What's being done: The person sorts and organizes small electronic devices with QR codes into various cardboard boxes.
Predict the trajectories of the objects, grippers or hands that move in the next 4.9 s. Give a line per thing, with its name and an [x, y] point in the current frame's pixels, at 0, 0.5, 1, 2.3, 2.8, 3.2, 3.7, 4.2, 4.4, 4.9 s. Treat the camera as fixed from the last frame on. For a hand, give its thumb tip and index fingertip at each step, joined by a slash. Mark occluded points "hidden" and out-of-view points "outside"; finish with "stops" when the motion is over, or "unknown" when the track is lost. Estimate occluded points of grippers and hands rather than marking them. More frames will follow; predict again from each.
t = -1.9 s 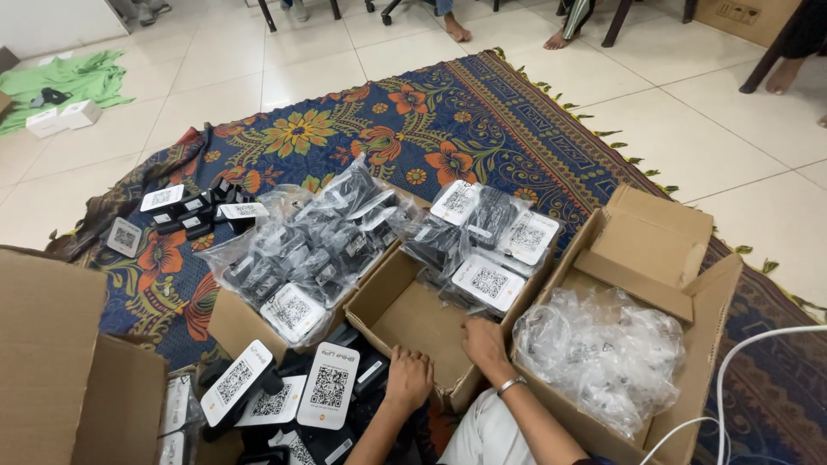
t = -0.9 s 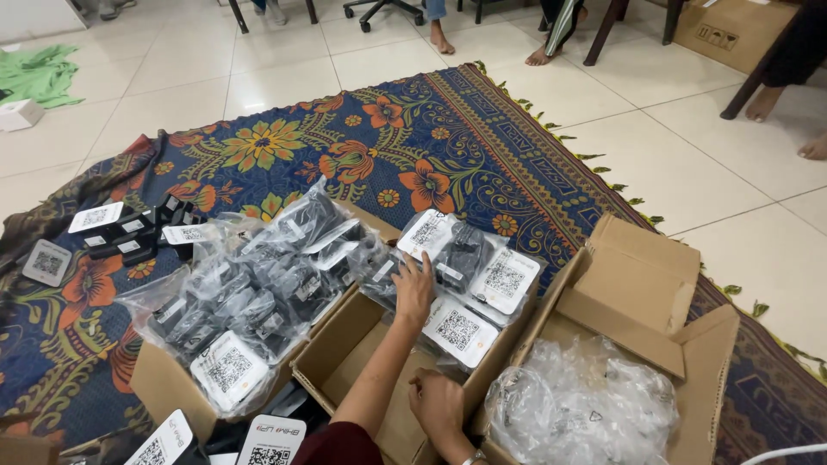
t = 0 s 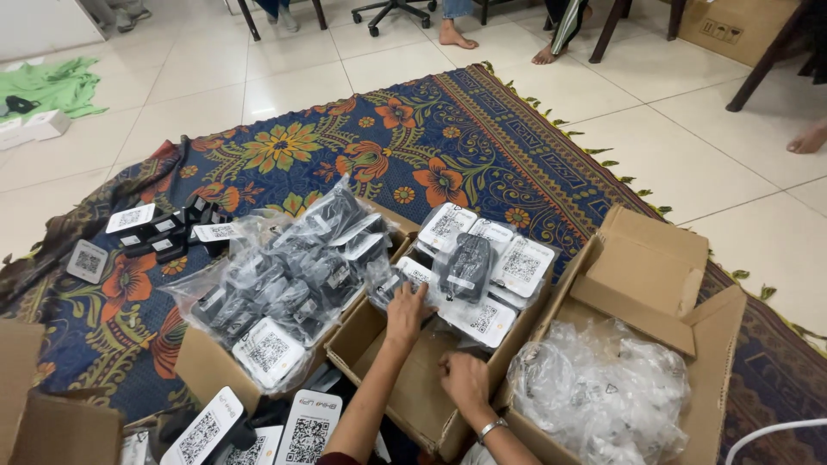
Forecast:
black QR code device with white faceplate: [385, 285] [399, 361] [312, 431] outside [292, 458] [297, 461] [299, 452] [290, 454] stops
clear plastic bag: [382, 283] [394, 358] [313, 434] outside [298, 460] [305, 459] [307, 452] [299, 458] [300, 456] [307, 459]
left hand: [435, 309]/[424, 287] [365, 330]/[384, 335] [259, 418]/[295, 411] [262, 456]/[296, 436] [225, 430]/[245, 409] [235, 426]/[260, 419] [247, 445]/[258, 417] [248, 452]/[273, 434] stops
right hand: [443, 368]/[442, 362] [445, 368]/[444, 363] [442, 395]/[443, 392] outside/[303, 464] [322, 464]/[315, 458] [327, 462]/[314, 454] [345, 447]/[314, 452] [335, 456]/[315, 452] [333, 459]/[314, 460] [341, 460]/[336, 457]

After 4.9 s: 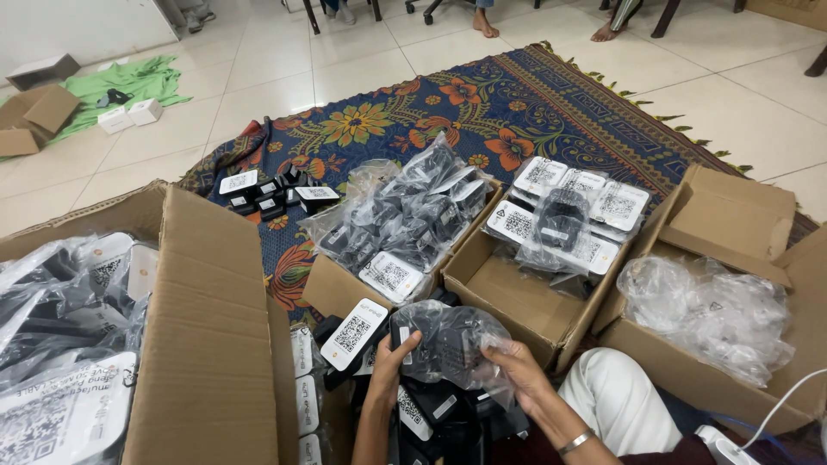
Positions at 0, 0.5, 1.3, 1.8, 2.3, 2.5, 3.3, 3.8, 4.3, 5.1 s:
black QR code device with white faceplate: [439, 344] [438, 344] [438, 346] [438, 362] [427, 354] [423, 353] [456, 341] [477, 323] [468, 327] [422, 327]
clear plastic bag: [454, 346] [457, 349] [453, 351] [461, 367] [454, 356] [452, 353] [487, 344] [505, 327] [486, 336] [462, 353]
left hand: [417, 334]/[421, 328] [415, 330]/[419, 325] [408, 323]/[420, 326] [398, 354]/[403, 343] [414, 370]/[379, 333] [418, 373]/[387, 344] [467, 353]/[449, 335] [456, 324]/[457, 315] [423, 311]/[452, 323] [379, 312]/[405, 300]
right hand: [484, 346]/[475, 348] [489, 349]/[486, 342] [487, 357]/[481, 317] [494, 362]/[469, 345] [488, 335]/[464, 322] [483, 338]/[459, 326] [514, 342]/[497, 331] [532, 329]/[532, 320] [506, 342]/[524, 339] [484, 339]/[499, 338]

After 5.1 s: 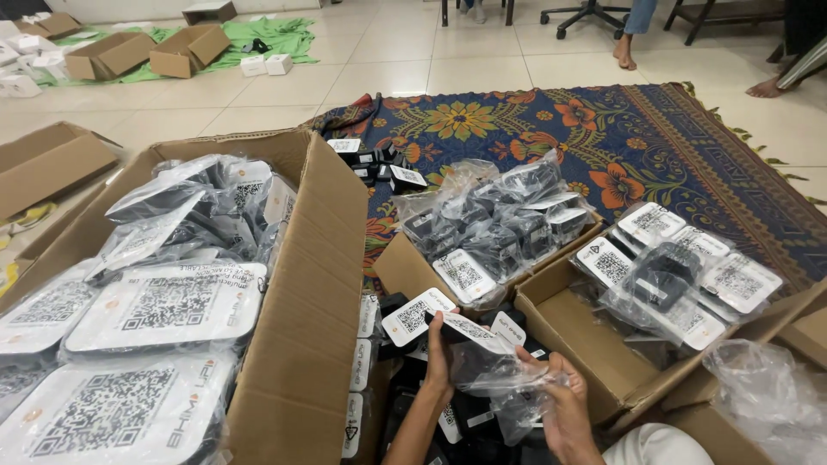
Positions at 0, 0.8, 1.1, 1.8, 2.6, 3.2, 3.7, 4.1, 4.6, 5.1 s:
black QR code device with white faceplate: [476, 342] [483, 347] [454, 337] [475, 348] [457, 335] [527, 346] [480, 304] [458, 294] stops
clear plastic bag: [509, 384] [509, 394] [487, 388] [500, 410] [519, 418] [535, 408] [493, 358] [479, 331] [486, 341] [491, 362]
left hand: [438, 313]/[464, 311] [436, 311]/[469, 309] [405, 314]/[444, 308] [420, 319]/[463, 313] [412, 320]/[422, 301] [504, 340]/[488, 315] [457, 320]/[430, 304] [459, 327]/[437, 307] [479, 335]/[468, 313] [487, 358]/[476, 335]
right hand: [536, 378]/[553, 382] [541, 387]/[534, 368] [509, 399]/[506, 370] [507, 392]/[515, 366] [546, 360]/[488, 377] [545, 369]/[519, 370] [491, 320]/[490, 322] [470, 297]/[467, 308] [471, 300]/[494, 290] [520, 387]/[506, 355]

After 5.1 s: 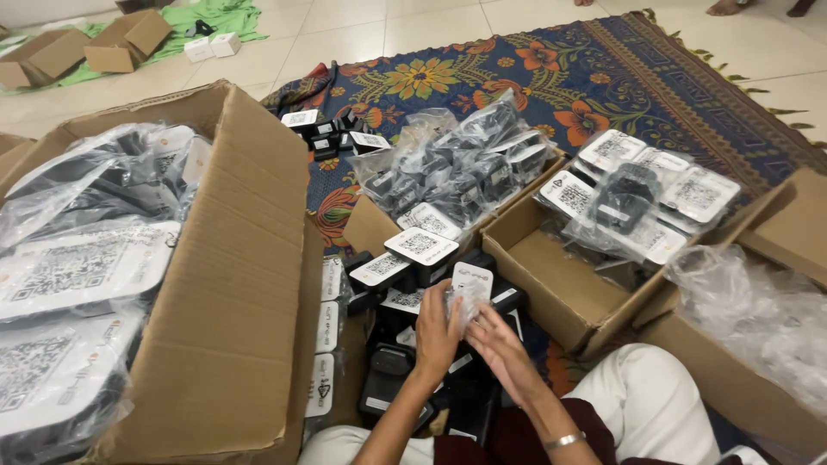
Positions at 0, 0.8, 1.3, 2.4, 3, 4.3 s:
clear plastic bag: [463, 305] [738, 276] [718, 318] [737, 319] hidden hidden
black QR code device with white faceplate: [624, 199] [624, 199] [624, 199] [624, 199] [624, 199] [603, 216]
clear plastic bag: [619, 207] [619, 207] [619, 207] [619, 207] [619, 207] [601, 224]
left hand: [458, 301]/[445, 280] [648, 340]/[650, 319] [763, 335]/[748, 303] [697, 330]/[694, 328] [610, 308]/[622, 293] [614, 250]/[572, 234]
right hand: [491, 323]/[479, 298] [695, 296]/[718, 275] [674, 353]/[664, 356] [746, 342]/[748, 328] [637, 296]/[641, 287] [613, 300]/[599, 302]

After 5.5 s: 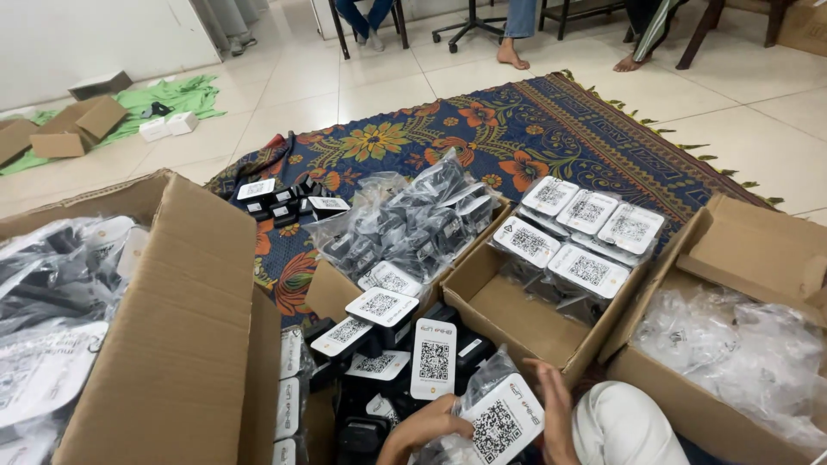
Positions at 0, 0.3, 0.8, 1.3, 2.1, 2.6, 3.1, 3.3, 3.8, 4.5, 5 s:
black QR code device with white faceplate: [500, 417] [473, 427] [575, 341] [493, 378] [495, 380] [479, 380] [476, 382] [471, 387] [485, 385] [494, 385] [440, 391]
clear plastic bag: [488, 413] [459, 430] [571, 332] [477, 369] [486, 381] [472, 381] [471, 386] [468, 391] [488, 392] [501, 399] [452, 412]
left hand: [468, 433]/[469, 417] [449, 395]/[460, 404] [410, 346]/[421, 344] [401, 345]/[418, 332] [472, 388]/[461, 362] [438, 361]/[442, 354] [443, 366]/[452, 355] [426, 361]/[450, 352] [432, 369]/[452, 349] [454, 392]/[448, 342] [379, 359]/[427, 348]
right hand: [541, 363]/[525, 358] [527, 394]/[497, 396] [599, 364]/[567, 344] [533, 377]/[506, 379] [538, 378]/[507, 379] [477, 451]/[536, 356] [503, 420]/[496, 387] [504, 422]/[497, 391] [563, 405]/[549, 370] [552, 385]/[539, 376] [504, 432]/[488, 421]

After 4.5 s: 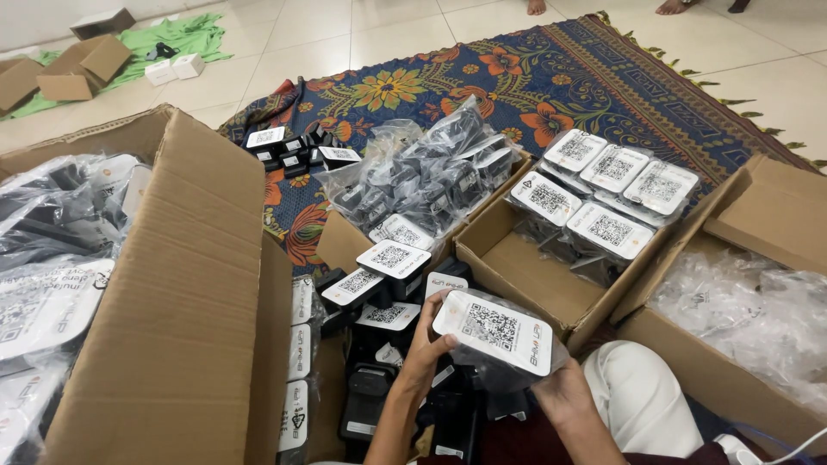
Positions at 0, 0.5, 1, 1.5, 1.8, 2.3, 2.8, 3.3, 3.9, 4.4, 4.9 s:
black QR code device with white faceplate: [492, 336] [438, 338] [453, 341] [462, 343] [488, 341] [500, 333] [506, 341] [500, 341] [517, 335] stops
clear plastic bag: [499, 349] [448, 358] [465, 370] [468, 375] [494, 358] [500, 338] [507, 345] [496, 344] [507, 337] [485, 347] [605, 318]
left hand: [452, 339]/[449, 292] [379, 306]/[428, 298] [390, 311]/[428, 302] [404, 306]/[435, 297] [462, 311]/[451, 301] [494, 336]/[475, 305] [500, 353]/[480, 312] [457, 332]/[465, 324] [474, 330]/[487, 316] [472, 336]/[471, 318] [601, 339]/[600, 312]
right hand: [551, 339]/[538, 330] [499, 380]/[484, 369] [479, 384]/[474, 373] [470, 391]/[509, 315] [504, 366]/[501, 345] [511, 346]/[510, 331] [512, 352]/[520, 329] [481, 368]/[483, 339] [486, 369]/[479, 356] [482, 387]/[487, 341] [603, 338]/[607, 332]

